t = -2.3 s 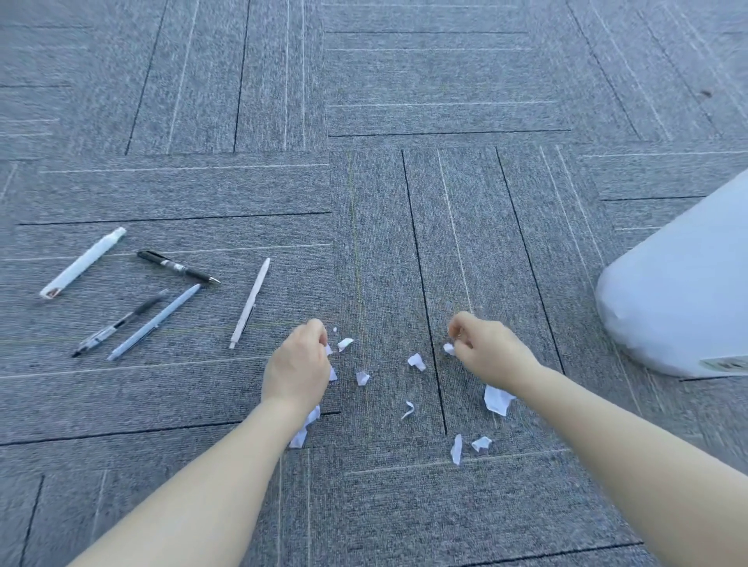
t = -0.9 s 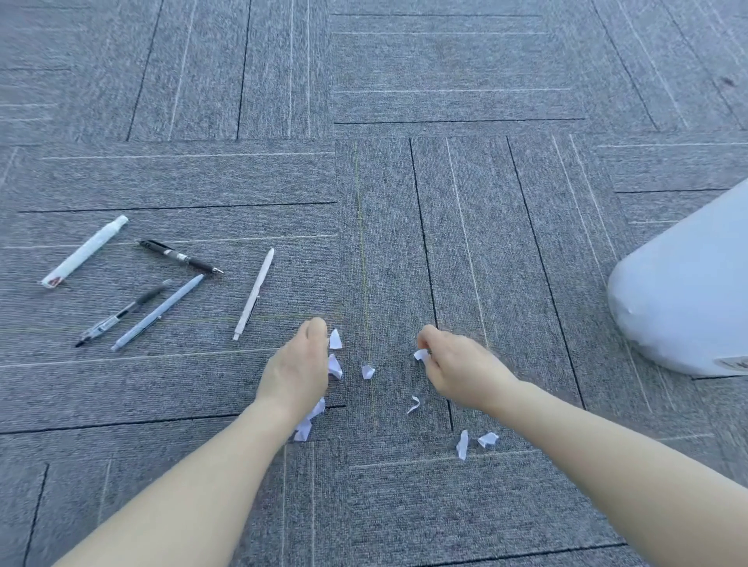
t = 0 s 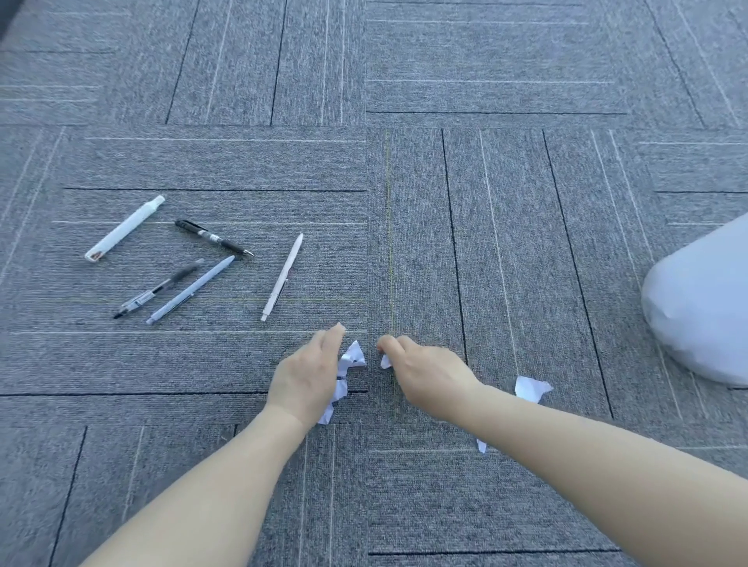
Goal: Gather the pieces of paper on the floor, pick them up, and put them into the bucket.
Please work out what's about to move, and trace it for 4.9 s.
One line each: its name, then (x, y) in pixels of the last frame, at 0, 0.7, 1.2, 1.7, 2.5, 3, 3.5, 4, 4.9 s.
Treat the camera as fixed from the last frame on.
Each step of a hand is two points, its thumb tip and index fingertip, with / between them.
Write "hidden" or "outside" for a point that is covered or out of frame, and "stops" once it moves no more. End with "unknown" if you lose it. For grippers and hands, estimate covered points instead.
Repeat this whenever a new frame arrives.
small paper scrap: (386, 361) (487, 257) outside hidden hidden hidden hidden hidden hidden
narrow paper scrap: (482, 445) (482, 445) (482, 445) (482, 445) (482, 445) (482, 445) (501, 432) hidden hidden
bunch of paper scraps: (348, 362) (321, 385) (321, 385) (321, 385) (321, 385) (321, 385) (321, 385) (321, 385) (335, 388)
left hand: (326, 356)/(335, 328) (453, 256)/(441, 281) outside outside (543, 402)/(536, 388) (459, 380)/(471, 377) (487, 432)/(480, 426) (451, 403)/(440, 391) (360, 396)/(317, 365)
right hand: (411, 363)/(386, 346) (484, 258)/(481, 271) outside outside (643, 440)/(654, 450) (513, 437)/(509, 422) (522, 417)/(513, 418) (487, 432)/(492, 417) (425, 358)/(408, 355)

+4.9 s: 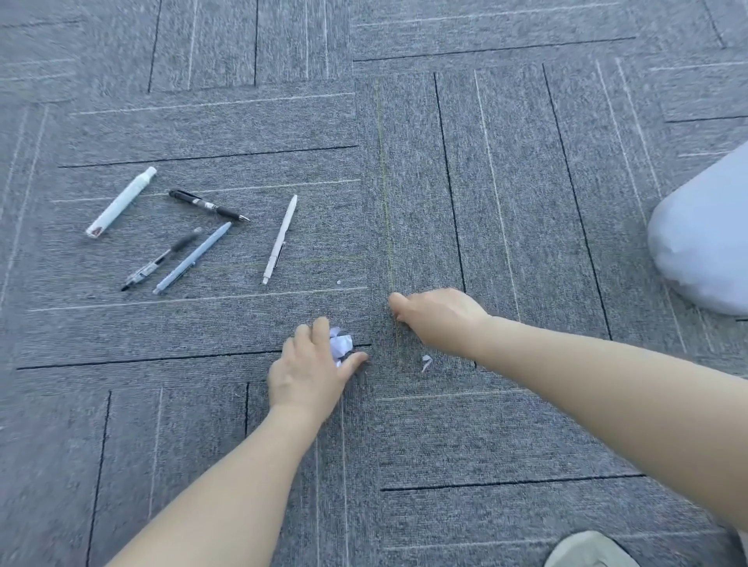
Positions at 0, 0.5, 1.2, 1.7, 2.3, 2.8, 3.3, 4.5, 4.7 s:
curled paper sliver: (427, 362) (424, 365) (554, 193) hidden hidden hidden hidden hidden hidden
bunch of paper scraps: (339, 345) (389, 303) (496, 213) outside hidden hidden hidden hidden hidden
flat paper scrap: (290, 364) (290, 364) (290, 364) hidden hidden hidden (325, 360) (420, 237) (445, 205)
left hand: (363, 349)/(320, 323) (339, 336)/(332, 345) (493, 205)/(493, 214) outside (613, 101)/(630, 104) (331, 361)/(298, 335) (328, 366)/(317, 362) (307, 362)/(307, 365) (433, 199)/(436, 205)
right hand: (425, 310)/(408, 308) (437, 356)/(420, 354) (551, 191)/(553, 211) outside (625, 162)/(629, 172) (424, 371)/(422, 358) (394, 343)/(400, 347) (363, 244)/(364, 253) (471, 128)/(469, 141)

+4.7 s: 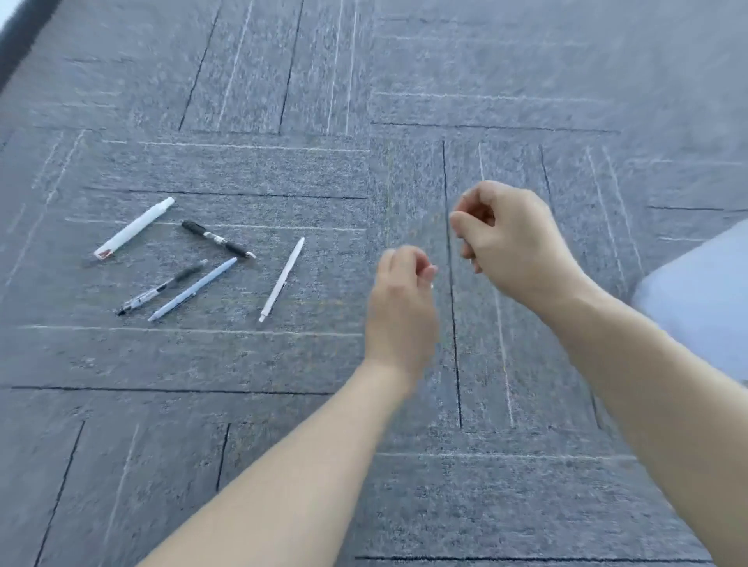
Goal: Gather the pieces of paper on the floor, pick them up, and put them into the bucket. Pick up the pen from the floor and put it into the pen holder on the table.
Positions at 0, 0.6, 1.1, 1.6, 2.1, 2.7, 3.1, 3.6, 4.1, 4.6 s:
thick white pen: (134, 228) (134, 228) (134, 228) (134, 228) (134, 228) (170, 212) outside hidden hidden hidden
black pen: (217, 240) (217, 240) (217, 240) (217, 240) (190, 244) (229, 261) outside hidden hidden hidden
slim pale pink pen: (282, 279) (282, 279) (282, 279) (282, 279) (197, 241) (236, 250) outside hidden hidden hidden
light blue pen: (193, 289) (193, 289) (193, 289) (193, 289) (156, 288) (161, 223) outside hidden hidden hidden
clear pen with grey grip: (161, 288) (161, 288) (161, 288) (161, 288) (164, 256) (168, 219) outside hidden hidden hidden
left hand: (421, 269)/(424, 275) outside (392, 198)/(403, 198) (199, 297)/(188, 286) (165, 296)/(151, 298) (163, 231)/(153, 235) outside unknown
right hand: (458, 213)/(456, 223) outside (456, 185)/(466, 200) (275, 296)/(259, 281) (195, 250)/(209, 246) (214, 261)/(207, 256) outside unknown

